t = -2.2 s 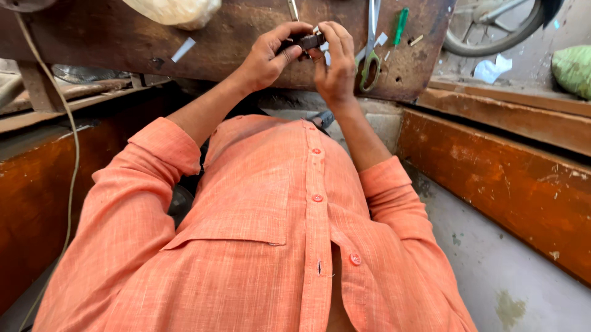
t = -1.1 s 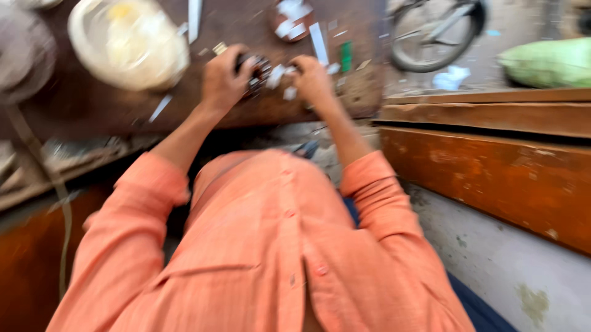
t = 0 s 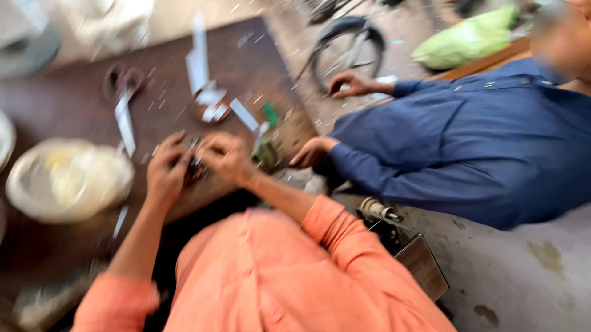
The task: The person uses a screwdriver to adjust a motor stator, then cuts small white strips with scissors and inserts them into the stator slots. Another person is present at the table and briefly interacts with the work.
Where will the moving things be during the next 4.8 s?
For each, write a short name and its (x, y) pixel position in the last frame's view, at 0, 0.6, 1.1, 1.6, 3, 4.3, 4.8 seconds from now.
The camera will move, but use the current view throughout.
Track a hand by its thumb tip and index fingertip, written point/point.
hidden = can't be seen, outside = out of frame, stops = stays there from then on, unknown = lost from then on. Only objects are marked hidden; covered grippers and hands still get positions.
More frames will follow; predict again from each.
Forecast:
motor stator with copper windings: (193, 162) (182, 166) (185, 162) (207, 176) (196, 157) (199, 151) (194, 152)
small white insulation piece: (196, 148) (179, 155) (178, 151) (211, 172) hidden hidden hidden
left hand: (189, 156)/(191, 147) (173, 157)/(177, 147) (174, 157)/(178, 147) (207, 183)/(195, 156) (183, 152)/(183, 143) (201, 163)/(200, 158) (196, 158)/(193, 151)
right hand: (203, 153)/(205, 151) (182, 155)/(184, 153) (183, 155)/(185, 148) (220, 175)/(211, 161) (220, 147)/(223, 142) (214, 155)/(210, 151) (204, 151)/(203, 149)

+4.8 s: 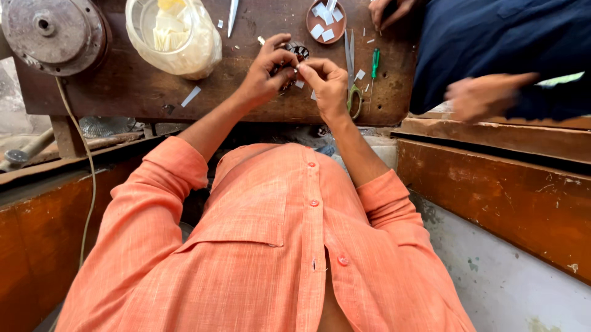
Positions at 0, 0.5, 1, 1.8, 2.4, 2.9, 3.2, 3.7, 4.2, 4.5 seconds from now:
motor stator with copper windings: (292, 63) (284, 64) (285, 64) (299, 88) (290, 68) (285, 70) (287, 71) (285, 66) stops
small white insulation piece: (296, 69) (285, 48) (287, 50) hidden hidden hidden hidden hidden hidden hidden
small white insulation piece: (314, 95) (314, 95) (314, 95) (314, 95) (314, 95) (316, 92) (319, 89) (306, 81) (290, 72) (286, 75)
left hand: (289, 70)/(291, 61) (277, 56)/(283, 45) (281, 56)/(288, 45) (295, 98)/(298, 60) (284, 59)/(290, 49) (286, 58)/(283, 46) (286, 57)/(283, 47) (282, 55)/(279, 48) (290, 79)/(289, 69) (288, 78)/(283, 72)
right hand: (302, 67)/(302, 64) (287, 55)/(290, 53) (291, 55)/(296, 46) (307, 92)/(312, 74) (321, 91)/(326, 80) (317, 91)/(323, 89) (317, 88)/(322, 81) (303, 82)/(308, 79) (299, 76)/(301, 71) (296, 76)/(290, 71)

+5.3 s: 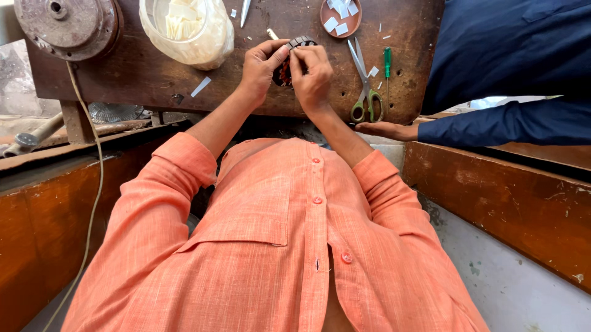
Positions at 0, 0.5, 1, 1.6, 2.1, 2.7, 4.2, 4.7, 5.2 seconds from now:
motor stator with copper windings: (291, 60) (300, 68) (302, 87) (303, 85) (302, 87) (287, 68) (285, 62) (288, 64) (297, 80)
small white insulation piece: (292, 48) hidden hidden (307, 84) (307, 84) hidden hidden hidden hidden
small white insulation piece: hidden hidden hidden hidden hidden (326, 82) (291, 54) (292, 51) (299, 67)
left hand: (284, 49)/(290, 43) (292, 67)/(298, 54) (305, 95)/(303, 60) (301, 91)/(299, 83) (300, 90)/(298, 80) (286, 47)/(289, 46) (284, 49)/(288, 40) (284, 48)/(290, 41) (299, 84)/(298, 74)
right hand: (293, 54)/(296, 49) (303, 69)/(314, 49) (312, 92)/(316, 73) (311, 87)/(314, 74) (312, 89)/(312, 79) (328, 77)/(334, 68) (294, 59)/(296, 57) (293, 54)/(298, 45) (311, 85)/(313, 64)

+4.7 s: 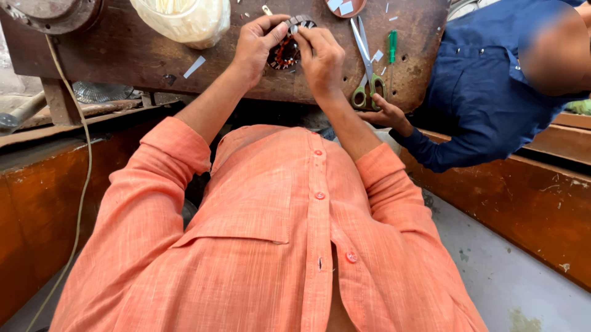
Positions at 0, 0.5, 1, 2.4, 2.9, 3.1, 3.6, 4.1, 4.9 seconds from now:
motor stator with copper windings: (288, 43) (297, 62) (301, 66) (274, 24) (254, 27) stops
green-handled scissors: (369, 74) (369, 74) (369, 74) (369, 74) (370, 67) (372, 68) (382, 80) (392, 94) (373, 106)
small white insulation piece: (294, 30) (300, 47) (306, 63) hidden hidden hidden hidden hidden hidden
small white insulation piece: hidden hidden hidden (330, 6) (318, 65) (320, 68) (330, 53) (353, 57) (321, 56)
left hand: (285, 25)/(291, 18) (300, 67)/(299, 55) (300, 72)/(297, 65) (301, 44)/(294, 21) (315, 64)/(320, 59) (319, 66)/(323, 60) (329, 53)/(332, 46) (348, 56)/(351, 49) (316, 52)/(318, 46)
right hand: (295, 32)/(300, 23) (313, 67)/(315, 45) (310, 70)/(314, 52) (335, 6)/(340, 0) (360, 87)/(373, 70) (362, 95)/(379, 71) (346, 106)/(361, 73) (323, 117)/(354, 75) (323, 121)/(343, 97)

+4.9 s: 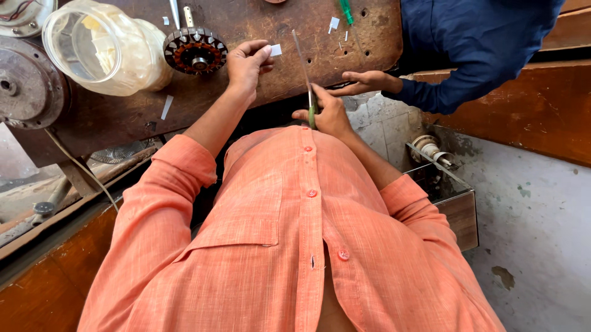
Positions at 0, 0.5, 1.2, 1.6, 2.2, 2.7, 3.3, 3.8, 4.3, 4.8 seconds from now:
motor stator with copper windings: (196, 52) (196, 52) (196, 52) (196, 52) (196, 52) (196, 52) (219, 36) (244, 49) (244, 54) (246, 58)
green-handled scissors: (309, 92) (300, 88) (300, 94) (301, 96) (319, 54) stops
small white insulation piece: (274, 50) (285, 48) (286, 62) (287, 73) (279, 87) (272, 88) (276, 56) (241, 35) (241, 40) (250, 55)
left hand: (267, 49)/(267, 42) (280, 49)/(282, 41) (281, 62)/(283, 55) (282, 70)/(284, 65) (275, 91)/(274, 85) (273, 95)/(271, 87) (216, 43)/(196, 19) (232, 34)/(233, 27) (231, 43)/(236, 30) (234, 56)/(240, 41)
right hand: (293, 115)/(307, 83) (283, 118)/(298, 76) (283, 122)/(298, 79) (285, 113)/(304, 74) (287, 90)/(280, 81) (278, 88)/(277, 87) (280, 62)/(281, 57) (245, 42)/(249, 41) (243, 38)/(246, 38) (249, 54)/(254, 33)

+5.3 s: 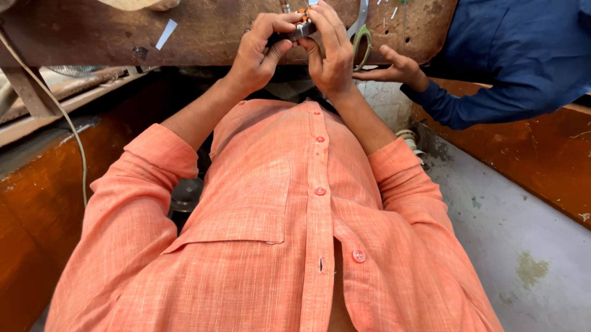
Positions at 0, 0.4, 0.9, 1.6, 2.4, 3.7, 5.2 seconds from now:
motor stator with copper windings: (297, 26) (300, 31) outside outside outside stops
small white insulation piece: outside outside outside (319, 10) outside outside outside
left hand: (290, 41)/(292, 27) (290, 42)/(293, 30) outside (316, 10)/outside outside outside outside
right hand: (306, 34)/(314, 11) (306, 33)/(313, 14) outside (330, 18)/(326, 2) outside outside unknown

